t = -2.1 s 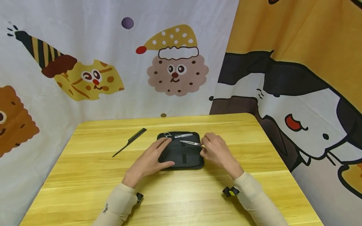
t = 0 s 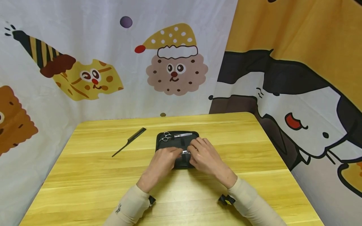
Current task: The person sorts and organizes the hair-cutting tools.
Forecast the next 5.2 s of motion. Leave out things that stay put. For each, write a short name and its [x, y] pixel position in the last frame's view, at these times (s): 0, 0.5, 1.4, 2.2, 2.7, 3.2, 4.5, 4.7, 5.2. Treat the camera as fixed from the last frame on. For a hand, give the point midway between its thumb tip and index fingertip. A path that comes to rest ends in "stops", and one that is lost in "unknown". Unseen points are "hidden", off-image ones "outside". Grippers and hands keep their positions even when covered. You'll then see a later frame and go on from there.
left hand: [182, 155] [180, 152] [177, 150] [173, 150] [173, 153] [176, 155] [177, 159] [178, 158] [181, 148]

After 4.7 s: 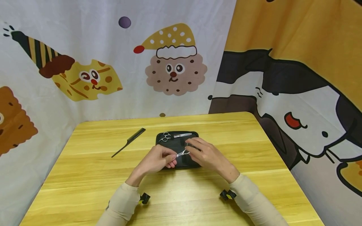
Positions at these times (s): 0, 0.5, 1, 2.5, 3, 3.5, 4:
silver hair-cutting scissors: [179, 154] [181, 152] [181, 150] [196, 136] [197, 136] [199, 137] [202, 140]
left hand: [177, 158] [180, 148] [179, 142] [163, 147] [162, 154] stops
right hand: [188, 151] [189, 150] [191, 148] [207, 137] [208, 136] [209, 137] [211, 141]

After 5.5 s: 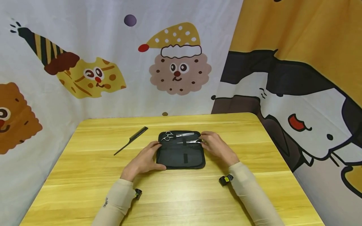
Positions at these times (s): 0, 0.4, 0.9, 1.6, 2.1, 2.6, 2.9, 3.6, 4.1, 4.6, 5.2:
silver hair-cutting scissors: [191, 142] [189, 142] [186, 142] [183, 142] stops
right hand: [201, 141] [199, 141] [195, 140] [190, 141] [188, 142] [187, 142] [188, 141] [193, 146] [200, 153] [201, 157] [201, 157]

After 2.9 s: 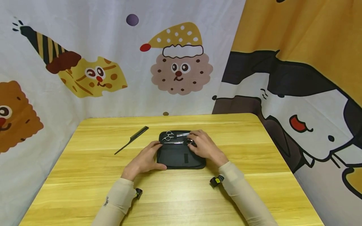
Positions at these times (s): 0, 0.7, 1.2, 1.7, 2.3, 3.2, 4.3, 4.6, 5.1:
right hand: [188, 141] [194, 146] [201, 153] [202, 157] stops

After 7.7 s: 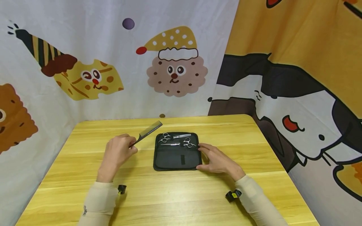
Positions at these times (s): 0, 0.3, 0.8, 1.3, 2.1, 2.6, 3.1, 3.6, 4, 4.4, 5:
black tail comb: [140, 138] [149, 140] [162, 147] [166, 149] [169, 151] [170, 152] [170, 152] [170, 152] [171, 151] [171, 150] [172, 148]
left hand: [132, 148] [140, 148] [152, 152] [155, 153] [158, 155] [159, 155] [159, 156] [159, 155] [165, 151] [169, 150] [170, 148]

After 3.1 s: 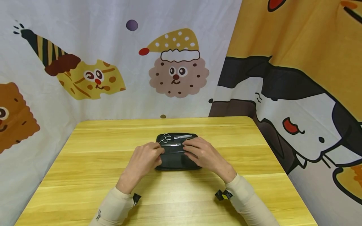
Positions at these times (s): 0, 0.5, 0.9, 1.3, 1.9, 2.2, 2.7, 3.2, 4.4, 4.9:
black tail comb: [171, 153] [171, 153] [172, 151] [172, 150] [173, 148] [175, 146] [175, 143] [175, 142] [174, 145] [173, 147]
left hand: [160, 156] [160, 155] [166, 152] [171, 150] [171, 148] [170, 147] [169, 145] [168, 142] [165, 143] [163, 144]

